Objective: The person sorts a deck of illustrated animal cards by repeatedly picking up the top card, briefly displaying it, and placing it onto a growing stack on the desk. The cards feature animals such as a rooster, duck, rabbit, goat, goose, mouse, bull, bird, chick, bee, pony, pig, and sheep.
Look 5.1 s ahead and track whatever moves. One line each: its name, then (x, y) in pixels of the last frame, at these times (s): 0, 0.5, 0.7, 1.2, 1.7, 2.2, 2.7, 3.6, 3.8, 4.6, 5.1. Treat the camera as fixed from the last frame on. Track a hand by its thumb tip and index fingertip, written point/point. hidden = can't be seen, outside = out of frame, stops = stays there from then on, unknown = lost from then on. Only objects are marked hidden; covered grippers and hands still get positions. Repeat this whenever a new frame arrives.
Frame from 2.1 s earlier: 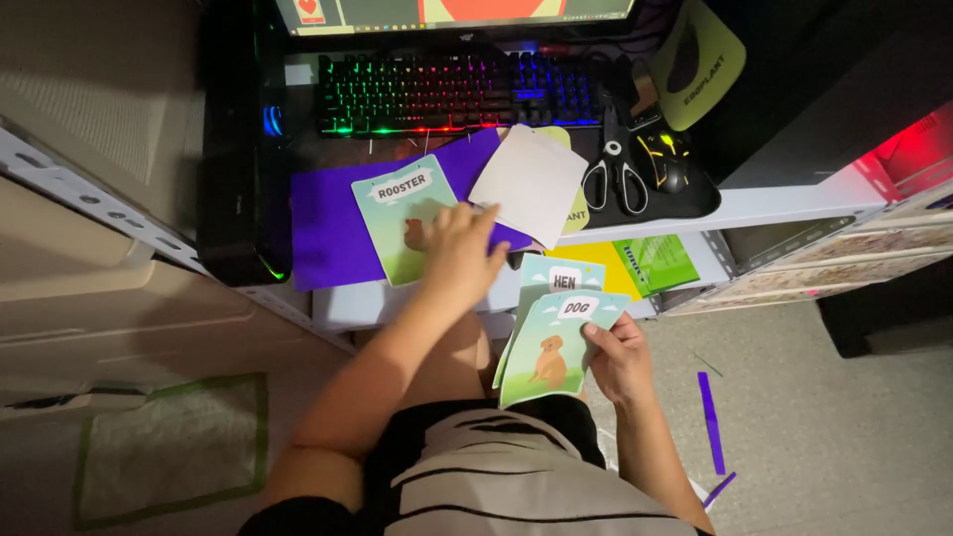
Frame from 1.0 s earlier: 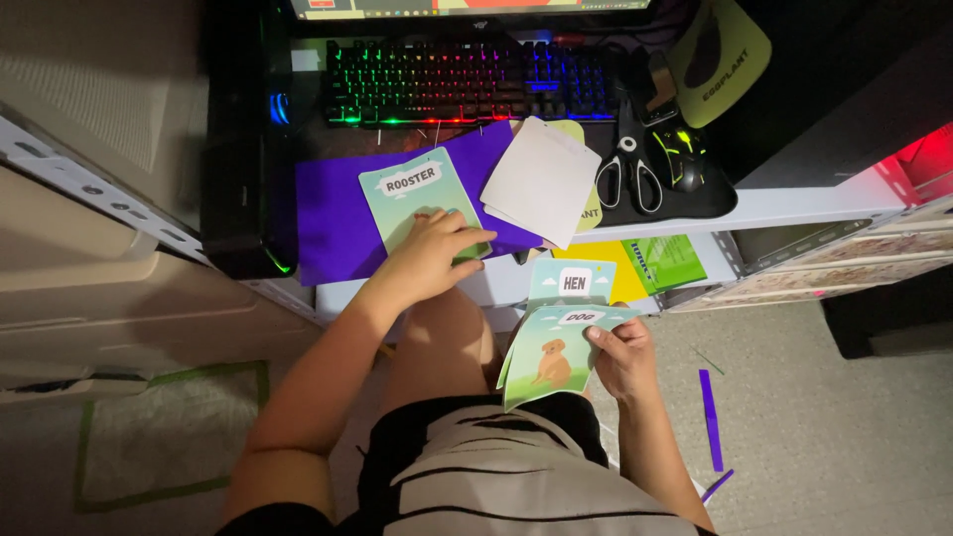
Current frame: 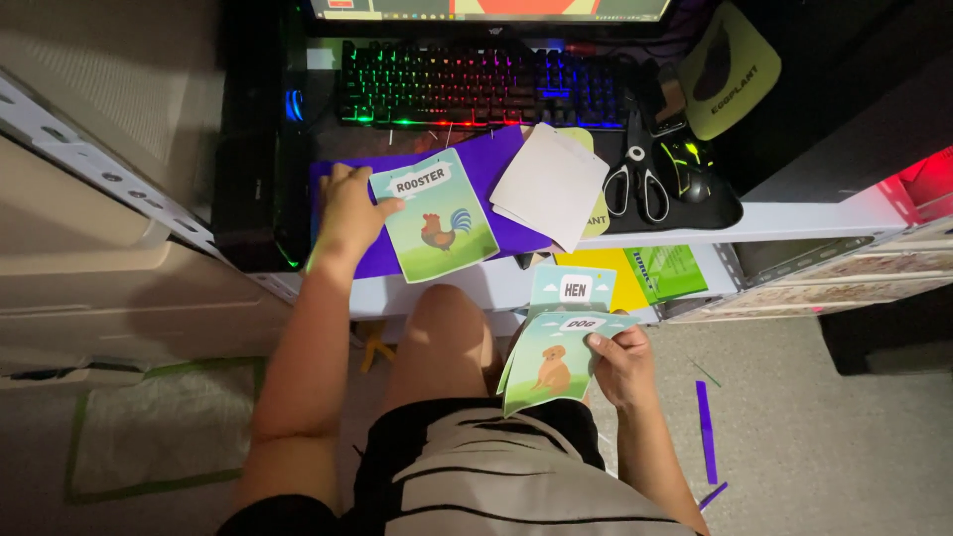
bunch of animal cards with hen and dog: (558, 339) (557, 339) (557, 339) (556, 341) (531, 330) (514, 326) (550, 318) (549, 351) (546, 350) (543, 347) (537, 342)
rooster card: (433, 216) (433, 216) (433, 216) (435, 215) (433, 234) (498, 289) hidden hidden hidden hidden hidden
duck card: hidden hidden hidden hidden hidden (434, 215) (434, 209) (431, 218) (431, 218) (431, 218) (425, 233)
left hand: (399, 205)/(367, 173) (398, 203)/(369, 172) (397, 204)/(370, 173) (385, 190)/(370, 187) (378, 190)/(372, 192) (473, 309)/(464, 309) (434, 269)/(436, 257) (410, 206)/(376, 165) (406, 204)/(377, 165) (398, 198)/(381, 176) (376, 188)/(370, 195)
right hand: (585, 336)/(596, 328) (583, 332)/(599, 330) (582, 334)/(599, 330) (581, 332)/(597, 330) (559, 326)/(577, 328) (543, 327)/(556, 320) (568, 324)/(589, 327) (571, 330)/(596, 326) (568, 329)/(592, 323) (566, 323)/(589, 319) (569, 323)/(591, 313)

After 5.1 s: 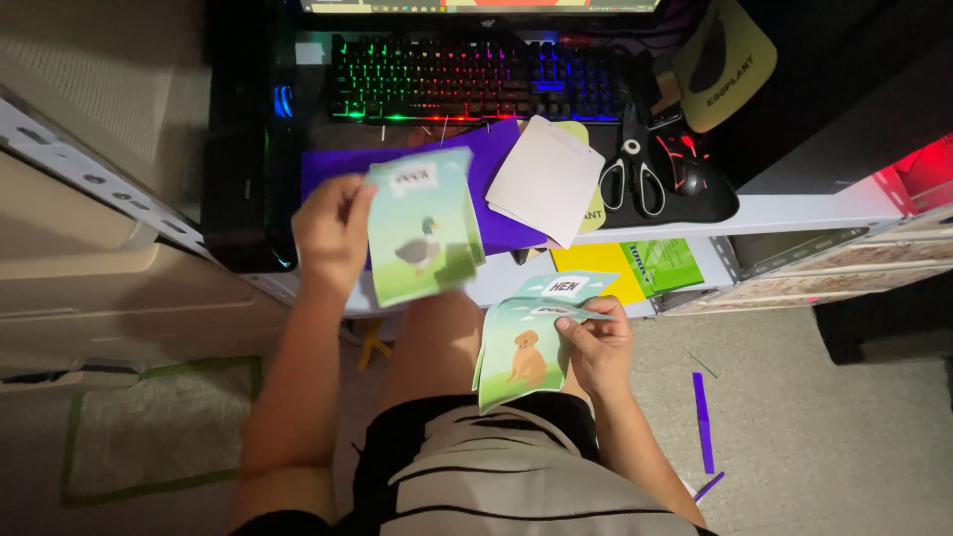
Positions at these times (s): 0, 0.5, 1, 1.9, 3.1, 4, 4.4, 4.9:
bunch of animal cards with hen and dog: (535, 338) (519, 354) (526, 346) (525, 340) (514, 353) (527, 313) (520, 308) (511, 330)
duck card: (420, 231) (508, 321) hidden hidden hidden hidden hidden hidden
rabbit card: hidden (428, 215) (428, 215) (428, 215) (437, 314) (423, 364) (493, 329) (506, 345)
left hand: (369, 186)/(363, 192) (480, 337)/(471, 330) (404, 192)/(369, 161) (402, 194)/(373, 164) (389, 296)/(389, 289) (367, 265)/(361, 252) (464, 259)/(455, 258) (420, 217)/(400, 193)
right hand: (566, 319)/(588, 309) (548, 338)/(569, 335) (563, 335)/(583, 332) (560, 327)/(583, 326) (538, 342)/(560, 335) (554, 308)/(573, 305) (551, 305)/(562, 302) (541, 318)/(554, 304)

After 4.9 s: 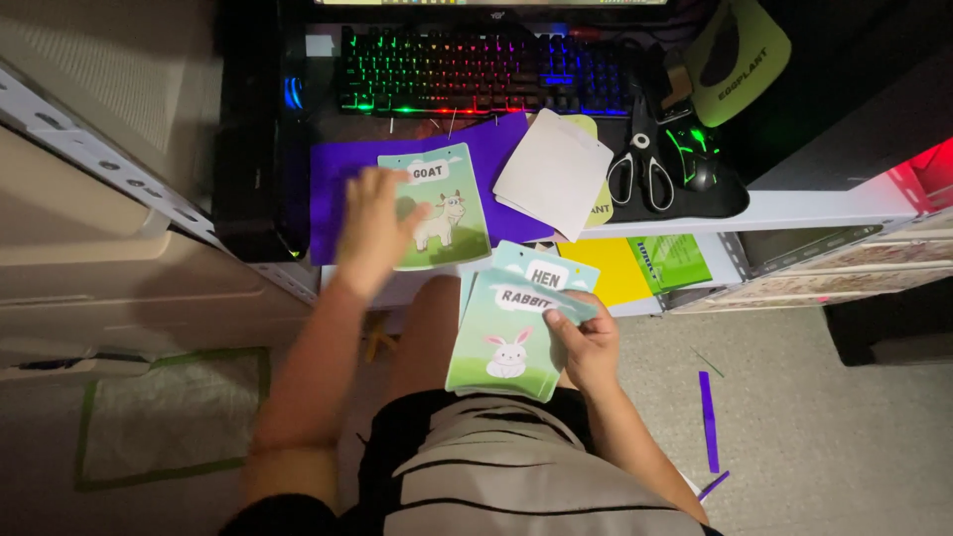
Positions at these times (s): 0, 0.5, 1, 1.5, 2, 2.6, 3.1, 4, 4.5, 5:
bunch of animal cards with hen and dog: (517, 322) (522, 324) (523, 327) (522, 328) (514, 337) (508, 346) (520, 354) stops
rabbit card: (511, 337) (516, 341) (517, 341) (516, 343) (507, 352) (497, 363) (512, 371) stops
goat card: (435, 207) (435, 207) (435, 207) (436, 207) (426, 222) (519, 303) hidden hidden hidden hidden
goose card: hidden hidden hidden hidden hidden (436, 208) (436, 208) (436, 208) (436, 206) (410, 202)
left hand: (427, 208)/(407, 184) (409, 191)/(386, 154) (402, 191)/(380, 150) (399, 186)/(383, 161) (372, 176)/(370, 167) (465, 320)/(456, 326) (414, 199)/(385, 152) (411, 195)/(389, 157) (389, 162)/(384, 158) (349, 155)/(347, 155)
right hand: (547, 311)/(560, 297) (551, 314)/(564, 304) (551, 315)/(565, 304) (552, 317)/(564, 307) (543, 325)/(554, 315) (548, 353)/(558, 341) (563, 349)/(570, 343) (556, 345)/(568, 340) (551, 343)/(566, 337) (561, 350)/(572, 345)

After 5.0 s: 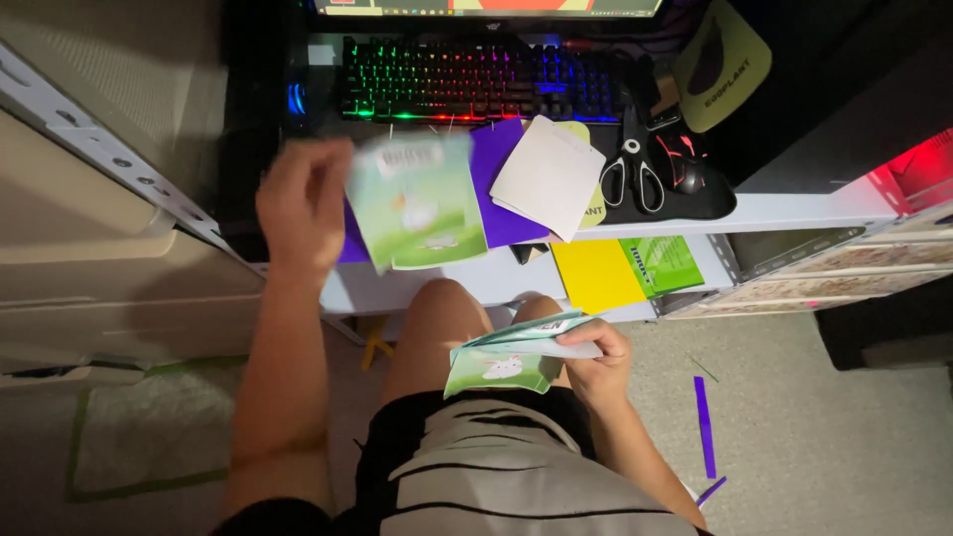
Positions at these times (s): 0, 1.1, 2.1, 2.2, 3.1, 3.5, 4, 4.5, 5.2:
bunch of animal cards with hen and dog: (509, 353) (519, 327) (527, 332) (527, 332) (527, 330) (543, 343) (541, 350) (519, 341) (498, 325)
rabbit card: (503, 366) (510, 343) (518, 346) (518, 346) (523, 339) (538, 353) (535, 361) (511, 362) (493, 344)
mouse card: (444, 243) (444, 243) (444, 243) (444, 243) (423, 228) (433, 239) (432, 238) (433, 217) (438, 223)
left hand: (349, 156)/(347, 155) (403, 199)/(370, 150) (405, 196)/(385, 158) (402, 195)/(387, 159) (444, 241)/(438, 204) (459, 270)/(457, 242) (456, 262)/(452, 256) (419, 235)/(429, 225) (456, 247)/(469, 240)
right hand: (555, 347)/(566, 342) (555, 321)/(570, 314) (556, 319)/(574, 312) (556, 319)/(574, 312) (563, 312)/(573, 311) (582, 326)/(590, 322) (578, 335)/(589, 332) (555, 335)/(560, 327) (528, 314)/(533, 305)

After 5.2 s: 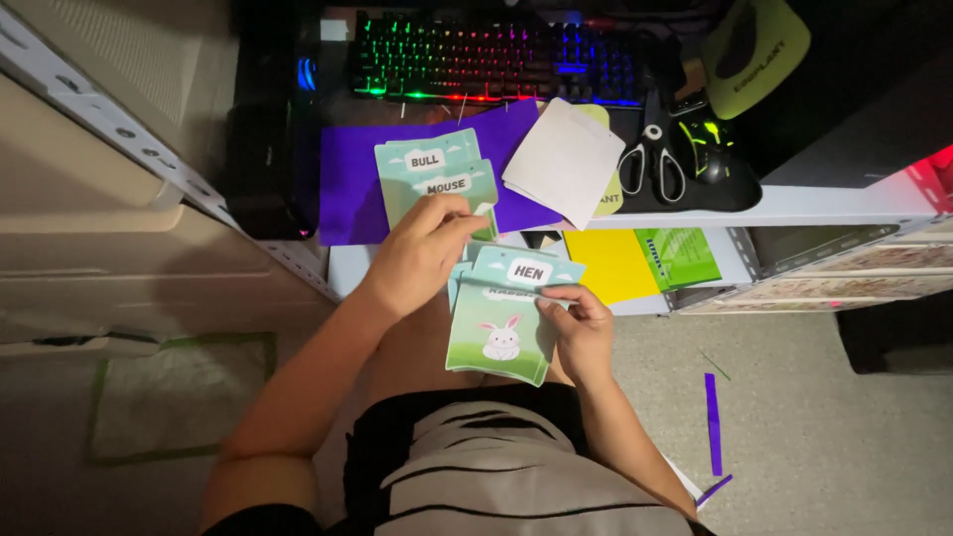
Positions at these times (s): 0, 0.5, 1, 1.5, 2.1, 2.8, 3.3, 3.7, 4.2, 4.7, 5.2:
bunch of animal cards with hen and dog: (509, 311) (495, 300) (513, 301) (526, 315) (532, 319) (538, 320) (537, 324) (517, 316) (500, 323) (493, 328) (477, 393)
duck card: hidden hidden hidden hidden (517, 304) hidden hidden hidden (486, 297) (399, 275) (480, 291)
rabbit card: (503, 331) (490, 319) (505, 329) hidden hidden hidden hidden (502, 357) (490, 366) (490, 362) (475, 395)
goose card: hidden hidden hidden (526, 283) (535, 278) (535, 281) (533, 294) (515, 265) (486, 262) hidden hidden
mouse card: (451, 201) (428, 175) (428, 185) stops
left hand: (469, 229)/(483, 222) (445, 207)/(454, 208) (492, 283)/(491, 270) (469, 331)/(495, 332) (471, 339)/(506, 336) (491, 354)/(509, 351) (511, 380)/(520, 368) (483, 329)/(506, 309) (473, 312)/(468, 275) (335, 272)/(278, 277) (461, 240)/(407, 184)
right hand: (541, 301)/(546, 292) (523, 285)/(530, 274) (552, 312)/(556, 305) (562, 320)/(577, 299) (566, 325)/(583, 300) (567, 318)/(578, 296) (568, 319)/(575, 310) (551, 321)/(565, 315) (534, 320)/(544, 314) (538, 320)/(545, 315) (520, 315)/(529, 316)

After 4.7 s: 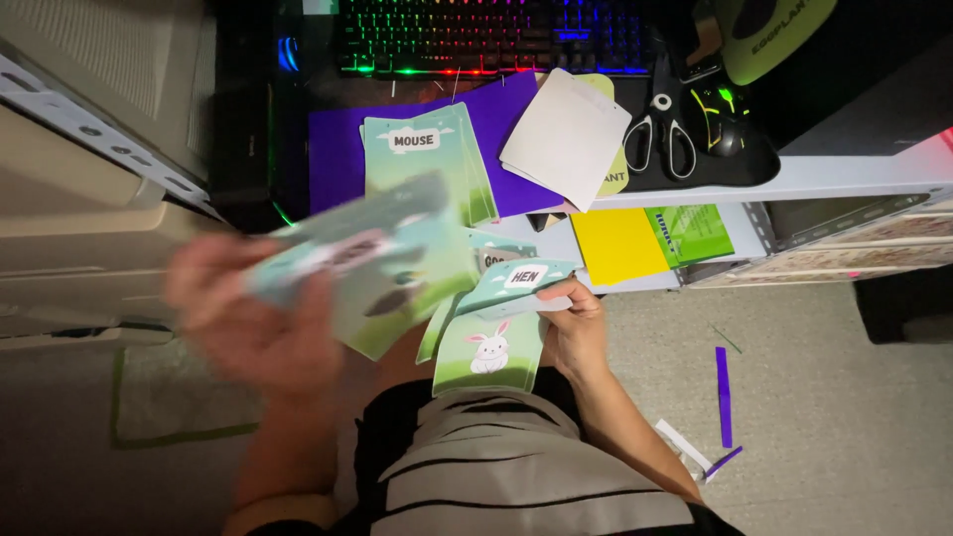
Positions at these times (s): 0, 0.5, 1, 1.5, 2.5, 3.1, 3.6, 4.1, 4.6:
bunch of animal cards with hen and dog: (491, 313) (476, 379) (474, 349) (477, 330) (479, 327) (508, 296) (509, 303) (529, 314) (495, 310)
duck card: (380, 268) (473, 278) (478, 250) (428, 249) (421, 280) hidden hidden hidden hidden
rabbit card: (488, 347) (475, 380) (477, 354) (476, 356) (477, 351) hidden hidden hidden (494, 355)
left hand: (311, 267)/(247, 276) (451, 225)/(391, 167) (456, 249)/(439, 184) (416, 215)/(430, 165) (437, 242)/(465, 190) (466, 332)/(488, 312) (467, 343)/(498, 326) (502, 370)/(531, 358) (484, 331)/(431, 253)
right hand: (538, 302)/(545, 297) (519, 298)/(528, 298) (518, 298)/(527, 295) (521, 306)/(525, 301) (522, 307)/(527, 299) (539, 276)/(542, 287) (546, 274)/(545, 276) (549, 302)/(552, 285) (538, 307)/(553, 300)

